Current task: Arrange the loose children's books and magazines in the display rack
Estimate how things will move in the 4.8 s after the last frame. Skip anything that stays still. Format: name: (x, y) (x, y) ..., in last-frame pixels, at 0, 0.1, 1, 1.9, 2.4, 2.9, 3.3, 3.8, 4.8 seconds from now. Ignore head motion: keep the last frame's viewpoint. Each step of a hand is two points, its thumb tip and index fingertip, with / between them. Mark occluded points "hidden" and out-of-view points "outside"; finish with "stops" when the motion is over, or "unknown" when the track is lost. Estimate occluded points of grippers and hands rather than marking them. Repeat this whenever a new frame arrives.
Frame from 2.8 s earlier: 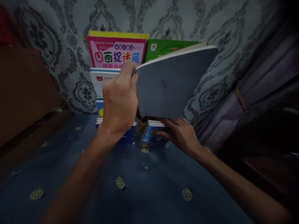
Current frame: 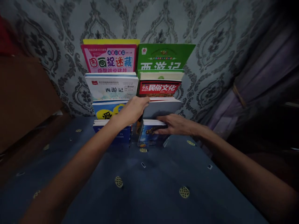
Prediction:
left hand: (147, 104)/(147, 109) (147, 105)/(147, 108) (144, 105)/(144, 110) (141, 110)/(138, 111) (142, 110)/(140, 110) unknown
right hand: (153, 132)/(158, 128) (153, 132)/(158, 128) (175, 107)/(178, 112) (172, 108)/(171, 103) (174, 105)/(172, 108) (174, 104)/(170, 102) (184, 87)/(180, 80) (172, 85)/(172, 81) (170, 86)/(172, 82)

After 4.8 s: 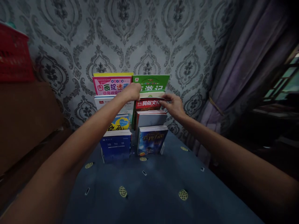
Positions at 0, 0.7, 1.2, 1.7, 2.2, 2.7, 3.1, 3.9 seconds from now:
blue book with yellow heart: (119, 124) (119, 124) (119, 124) (119, 124) (119, 124) (114, 123) (112, 123) (105, 124)
left hand: (138, 99)/(139, 93) (137, 117)/(140, 118) (137, 116)/(139, 115) (140, 118)/(142, 117) (113, 118)/(115, 115) (102, 122)/(101, 116) (102, 124)/(103, 117) (102, 117)/(108, 115)
right hand: (159, 102)/(160, 99) (162, 116)/(163, 116) (163, 114)/(164, 115) (164, 115)/(166, 117) (148, 122)/(144, 120) (125, 122)/(125, 113) (125, 124)/(126, 116) (120, 124)/(118, 121)

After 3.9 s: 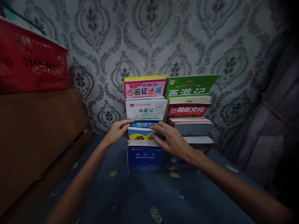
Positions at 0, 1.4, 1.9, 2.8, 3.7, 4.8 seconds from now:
blue book with yellow heart: (142, 136) (137, 131) (145, 132) (152, 133) (150, 134) (160, 135)
left hand: (131, 125)/(135, 122) (135, 131)/(137, 126) (133, 132)/(135, 129) (137, 128)/(135, 122) (135, 127)/(135, 123) (151, 127)/(144, 126)
right hand: (153, 134)/(148, 130) (149, 126)/(151, 120) (152, 132)/(151, 124) (160, 126)/(154, 123) (165, 127)/(157, 123) (171, 147)/(162, 135)

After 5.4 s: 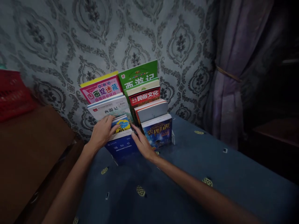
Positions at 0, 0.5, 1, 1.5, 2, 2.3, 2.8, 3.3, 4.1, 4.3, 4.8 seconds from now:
left hand: (118, 124)/(116, 119) (110, 126)/(109, 119) (110, 127)/(108, 121) (107, 128)/(108, 122) (108, 129)/(108, 124) (110, 128)/(109, 122) (109, 128)/(110, 122) (100, 107)/(100, 99) (91, 112)/(90, 103) (95, 112)/(92, 109) (96, 121)/(94, 117)
right hand: (131, 132)/(129, 123) (134, 128)/(129, 121) (152, 114)/(146, 109) (153, 115)/(146, 108) (153, 114)/(146, 108) (151, 111)/(146, 106) (151, 112)/(147, 108) (139, 111)/(133, 107) (124, 113)/(117, 110) (124, 114)/(118, 112) (121, 120)/(117, 118)

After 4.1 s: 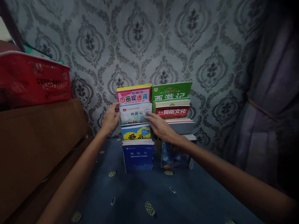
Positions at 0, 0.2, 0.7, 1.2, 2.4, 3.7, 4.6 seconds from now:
dark blue Earth magazine: hidden hidden hidden hidden (134, 127) (137, 118) (141, 118)
left hand: (119, 113)/(121, 105) (121, 114)/(119, 110) (120, 123)/(119, 119) (120, 129)/(119, 126) (127, 136)/(125, 130) (126, 137)/(125, 134) (135, 139)/(131, 136)
right hand: (149, 122)/(142, 118) (148, 123)/(142, 120) (145, 128)/(141, 125) (149, 131)/(143, 126) (142, 124)/(141, 124) (141, 107)/(143, 109) (145, 111)/(144, 110)

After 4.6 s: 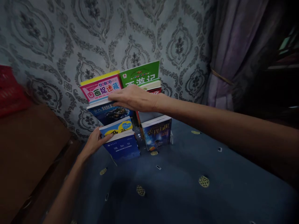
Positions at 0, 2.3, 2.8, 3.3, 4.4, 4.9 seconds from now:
left hand: (113, 134)/(110, 131) (109, 130)/(108, 123) (103, 131)/(104, 123) (99, 134)/(100, 127) (101, 132)/(101, 125) (100, 129)/(104, 128)
right hand: (112, 103)/(112, 102) (125, 116)/(120, 121) (121, 112)/(120, 119) (129, 127)/(127, 120) (127, 117)/(123, 117) (126, 114)/(123, 116)

